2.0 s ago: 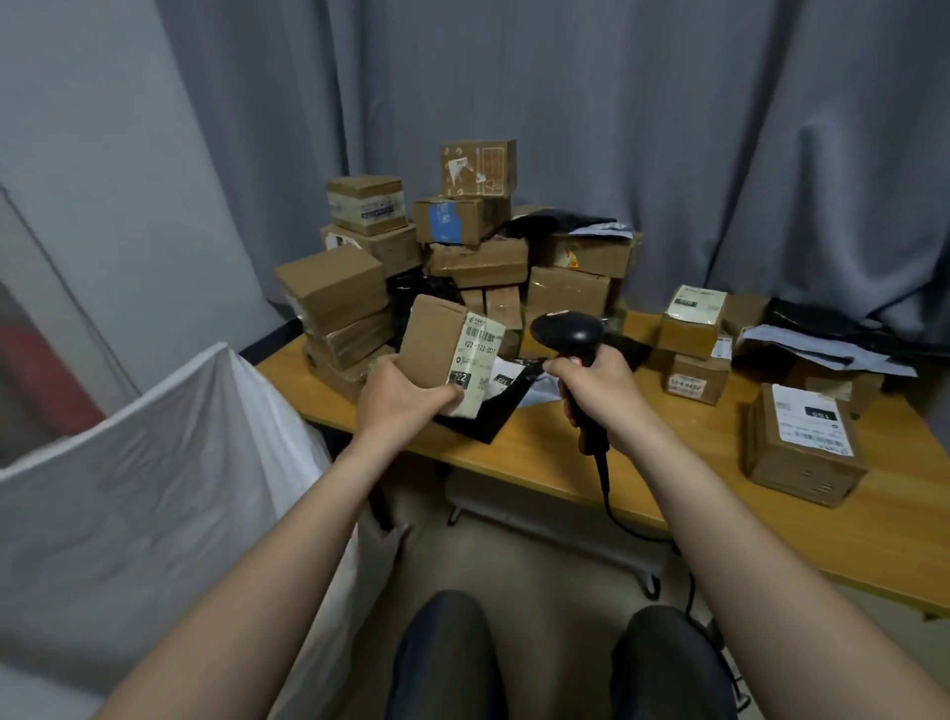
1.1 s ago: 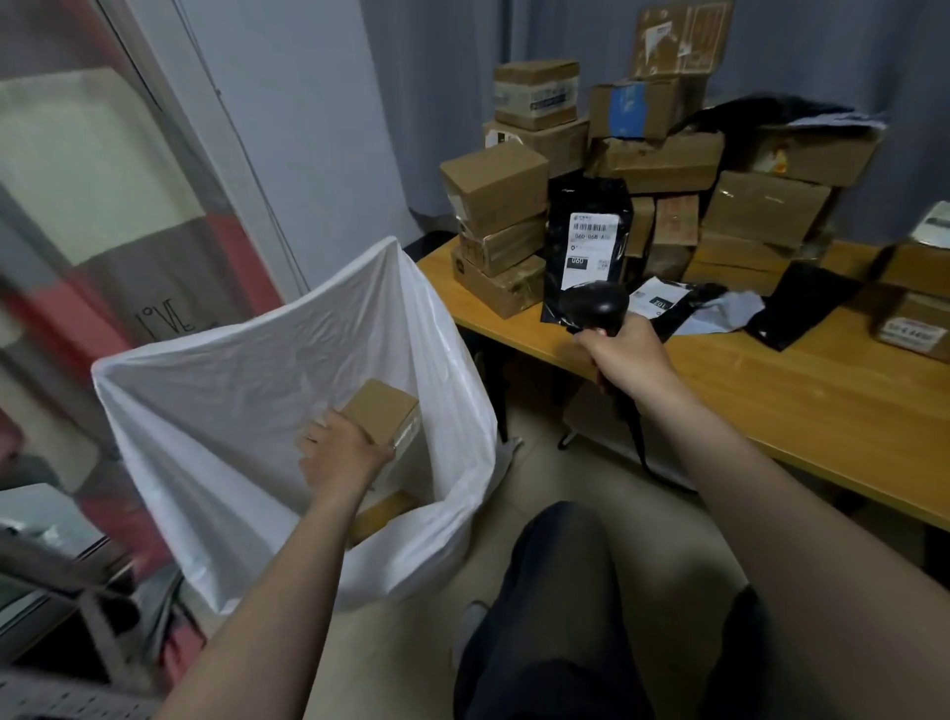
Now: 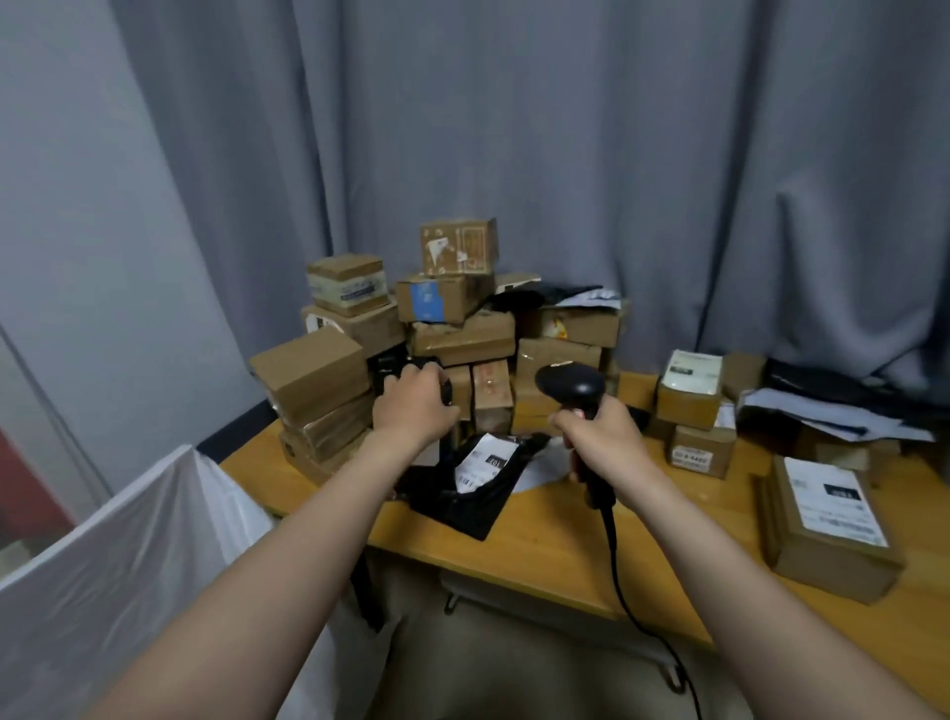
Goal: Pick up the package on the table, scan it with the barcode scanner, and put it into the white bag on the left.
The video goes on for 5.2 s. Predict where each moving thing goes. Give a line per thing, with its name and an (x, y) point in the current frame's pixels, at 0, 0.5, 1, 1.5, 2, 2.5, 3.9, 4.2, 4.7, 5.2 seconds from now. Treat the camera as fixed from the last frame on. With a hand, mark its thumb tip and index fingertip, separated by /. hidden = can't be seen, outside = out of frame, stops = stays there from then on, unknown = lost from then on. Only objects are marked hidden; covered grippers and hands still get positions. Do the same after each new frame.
black barcode scanner: (579, 408) (605, 330) (612, 317) (646, 302) (719, 302) (683, 338) (639, 394) (628, 400) (508, 466) (451, 502)
taped cardboard box with printed sides: (459, 246) (468, 241) (467, 244) (534, 240) (607, 309) (589, 362) (515, 377) (503, 389) (334, 526) (161, 668)
left hand: (456, 406)/(440, 377) (505, 256)/(436, 218) (492, 243)/(437, 214) (520, 238)/(519, 258) (570, 336)/(573, 337) (606, 415)/(584, 379) (522, 426)/(489, 394) (508, 438)/(483, 410) (344, 572)/(295, 509) outside/(112, 692)
right hand: (553, 418)/(561, 427) (583, 330)/(587, 341) (587, 321)/(595, 328) (616, 298)/(619, 307) (665, 300)/(701, 277) (637, 350)/(663, 326) (598, 393)/(614, 426) (591, 404)/(605, 427) (478, 476)/(485, 481) (422, 513)/(431, 512)

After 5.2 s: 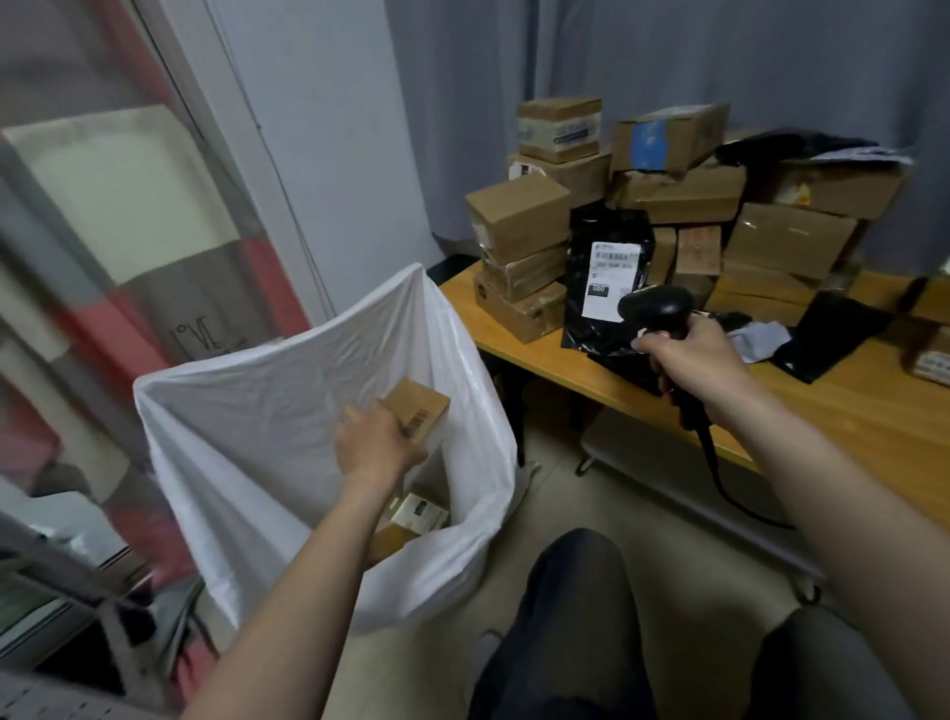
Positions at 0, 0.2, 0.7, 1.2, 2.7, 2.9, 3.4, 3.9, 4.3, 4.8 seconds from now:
black barcode scanner: (665, 333) (656, 335) (671, 331) (798, 290) (890, 234) (924, 245) (940, 262) (941, 261) (932, 266) (771, 288)
taped cardboard box with printed sides: (411, 411) (397, 440) (401, 538) stops
black plastic mailer: (609, 279) (609, 279) (609, 279) (609, 279) (705, 256) (737, 253) (747, 246) (743, 244) (740, 251) (627, 296)
left hand: (426, 452)/(381, 418) (406, 473)/(367, 437) (424, 462)/(403, 440) (587, 360)/(572, 352) (724, 175)/(703, 176) (761, 175)/(738, 184) (768, 161)/(751, 169) (764, 159)/(746, 166) (762, 172)/(746, 179) (625, 228)/(615, 227)
right hand: (634, 338)/(642, 340) (626, 341)/(635, 345) (641, 337)/(650, 341) (760, 295)/(767, 300) (835, 233)/(859, 268) (865, 244)/(879, 273) (878, 263)/(892, 293) (880, 260)/(900, 291) (873, 266)/(883, 287) (734, 291)/(741, 304)

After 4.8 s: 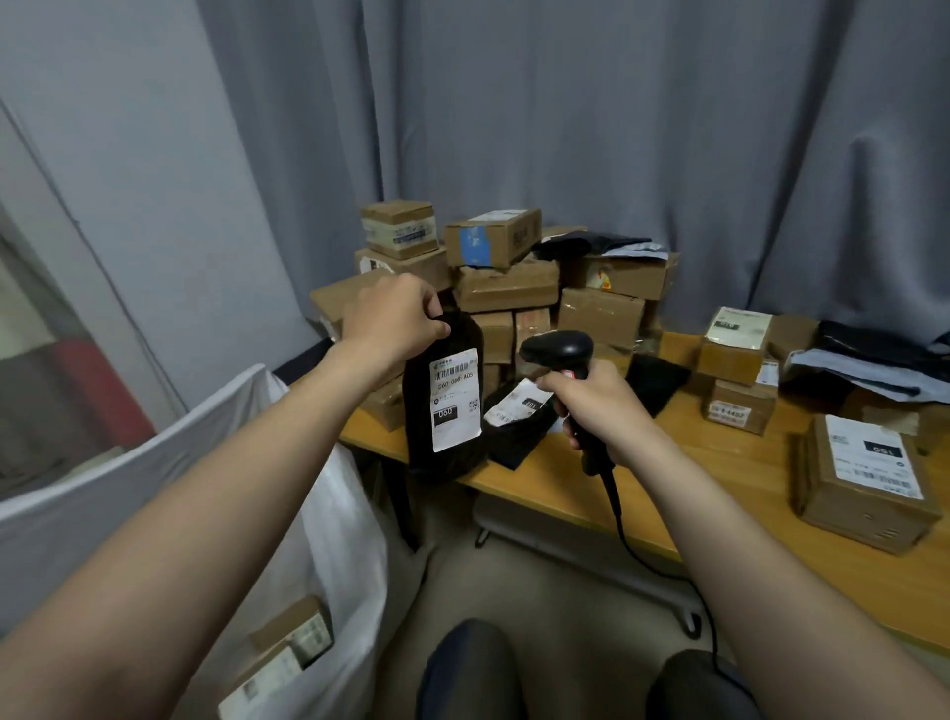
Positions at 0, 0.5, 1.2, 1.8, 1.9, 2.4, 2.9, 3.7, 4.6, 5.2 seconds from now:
black barcode scanner: (567, 376) (507, 398) (492, 409) (567, 399) (601, 397) (759, 412) (920, 457) (824, 388) (674, 332) (672, 337)
black plastic mailer: (447, 395) (286, 514) (219, 601) (243, 604) stops
cardboard box with white 150 label: (867, 478) (867, 478) (867, 478) (867, 478) (867, 478) (867, 478) (867, 478) (725, 372) (535, 269) (543, 281)
left hand: (446, 327)/(433, 328) (249, 464)/(238, 471) (205, 542)/(184, 541) (403, 451)/(383, 436) (449, 433)/(432, 415) (629, 437)/(615, 414) (813, 470)/(784, 448) (707, 402)/(674, 397) (531, 306)/(497, 305) (537, 314)/(503, 312)
right hand: (539, 380)/(547, 391) (481, 405)/(489, 411) (466, 415)/(474, 422) (544, 404)/(550, 413) (577, 401)/(584, 413) (730, 410)/(734, 417) (894, 456)/(899, 460) (791, 383)/(796, 390) (640, 336)/(657, 368) (636, 342)/(651, 364)

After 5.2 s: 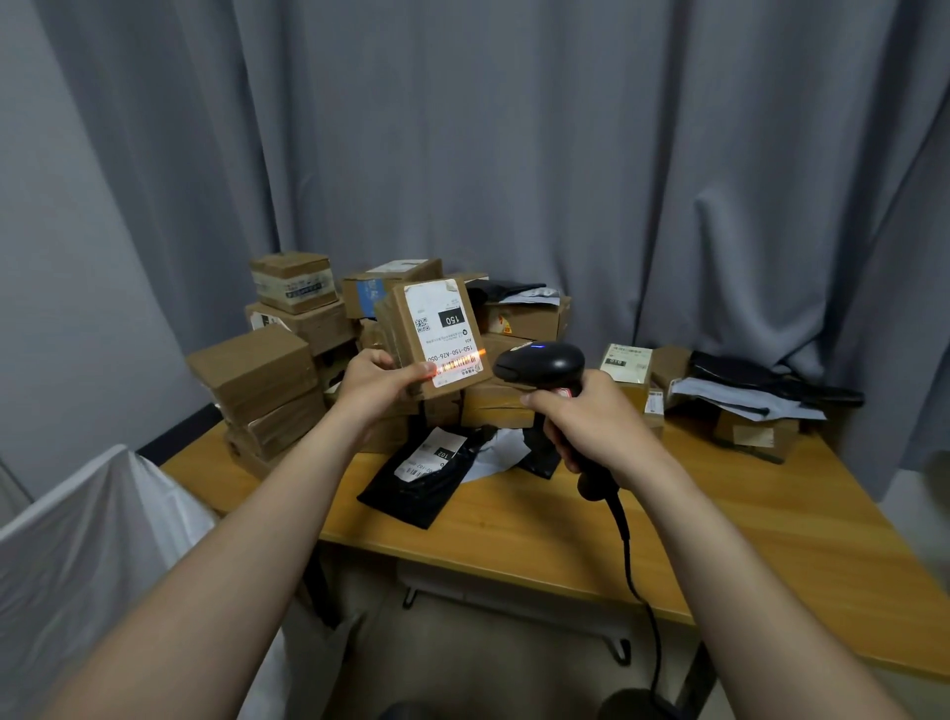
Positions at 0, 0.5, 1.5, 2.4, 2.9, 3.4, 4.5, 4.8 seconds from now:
black barcode scanner: (555, 390) (514, 412) (323, 503) (468, 454) (524, 471) (521, 468) (500, 479) (502, 476)
cardboard box with white 150 label: (436, 337) (405, 383) (97, 662) hidden hidden hidden hidden hidden
flat black plastic mailer: (423, 469) (423, 469) (423, 469) (423, 469) (434, 467) (449, 481) (417, 514) (429, 478)
left hand: (433, 369)/(401, 368) (396, 425)/(352, 407) outside (350, 525)/(337, 497) (413, 480)/(404, 472) (435, 524)/(444, 512) (400, 544)/(369, 542) (400, 473)/(380, 453)
right hand: (524, 397)/(539, 417) (490, 421)/(495, 428) (299, 516)/(312, 517) (447, 460)/(453, 470) (504, 476)/(509, 482) (503, 475)/(509, 482) (482, 486)/(490, 495) (482, 485)/(489, 492)

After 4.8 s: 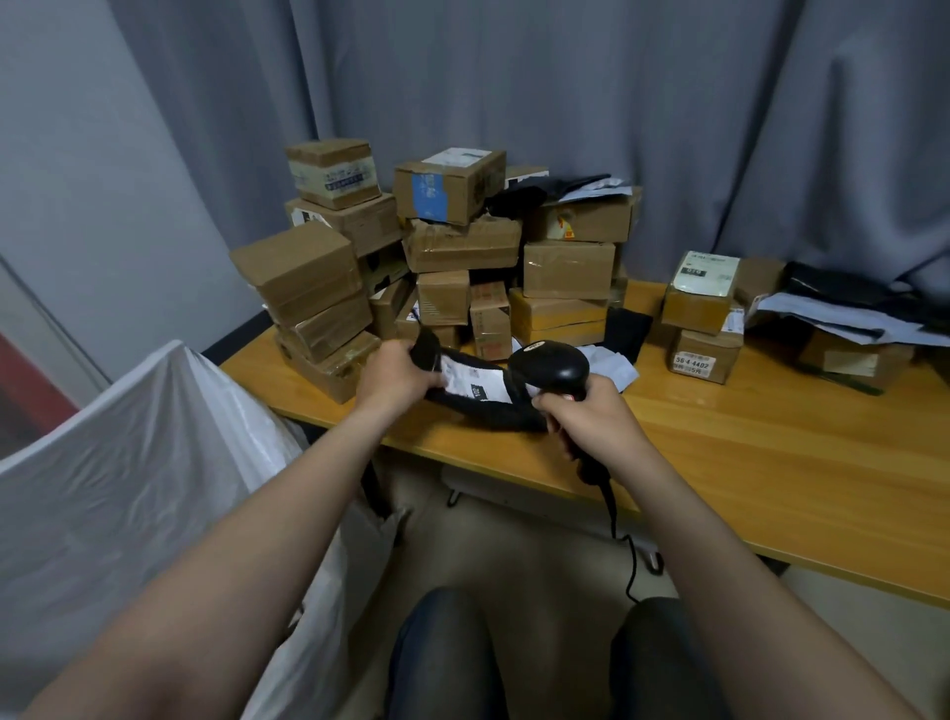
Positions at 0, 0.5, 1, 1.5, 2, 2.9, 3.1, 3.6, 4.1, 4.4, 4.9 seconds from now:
black barcode scanner: (558, 389) (591, 367) (593, 366) (591, 367) (557, 368) (379, 441) (393, 430) (469, 391) (623, 366) (658, 368) (677, 368)
flat black plastic mailer: (478, 387) (473, 349) (480, 340) (473, 336) (442, 367) (115, 601) (141, 675) hidden hidden hidden hidden
light gray plastic mailer: (607, 367) (607, 367) (607, 367) (607, 367) (607, 367) (607, 367) (607, 367) (607, 367) (607, 367) (577, 370) (623, 330)
left hand: (448, 381)/(427, 360) (476, 297)/(463, 272) (473, 293)/(460, 261) (466, 290)/(452, 259) (432, 323)/(408, 298) (97, 565)/(72, 537) (149, 587)/(127, 557) (305, 479)/(295, 458) (521, 410)/(516, 388) (567, 422)/(556, 395) (572, 347)/(569, 364)
right hand: (536, 397)/(542, 405) (556, 365)/(562, 392) (554, 362)/(567, 392) (551, 366)/(563, 392) (523, 371)/(532, 392) (354, 457)/(362, 463) (364, 446)/(373, 449) (442, 402)/(450, 412) (599, 372)/(599, 374) (633, 373)/(635, 382) (651, 374)/(655, 380)

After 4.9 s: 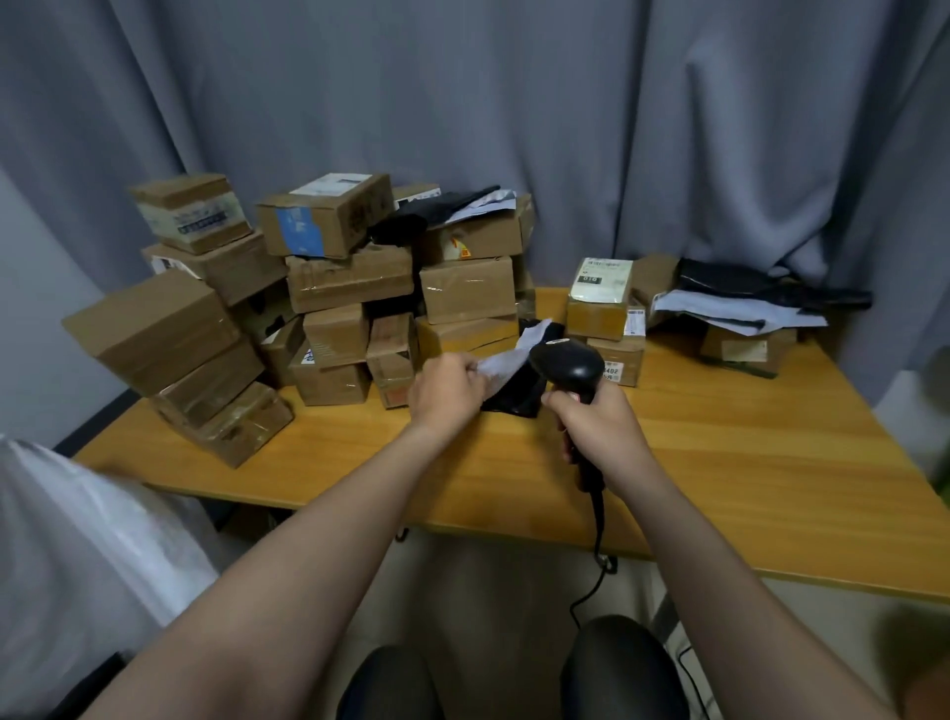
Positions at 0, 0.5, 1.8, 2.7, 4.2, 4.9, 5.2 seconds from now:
black barcode scanner: (573, 389) (587, 345) (530, 329) (476, 401) (326, 465) (314, 473) (368, 441)
light gray plastic mailer: (509, 359) (509, 373) (465, 439) (367, 401) (138, 584) outside outside
left hand: (474, 375)/(472, 394) (487, 296)/(481, 311) (417, 436)/(416, 432) (322, 361)/(321, 376) (66, 533)/(54, 560) (82, 670)/(64, 684) (170, 564)/(155, 568)
right hand: (548, 398)/(553, 404) (540, 357)/(557, 364) (496, 360)/(501, 361) (429, 406)/(444, 426) (284, 485)/(302, 490) (273, 496)/(295, 493) (328, 455)/(348, 459)

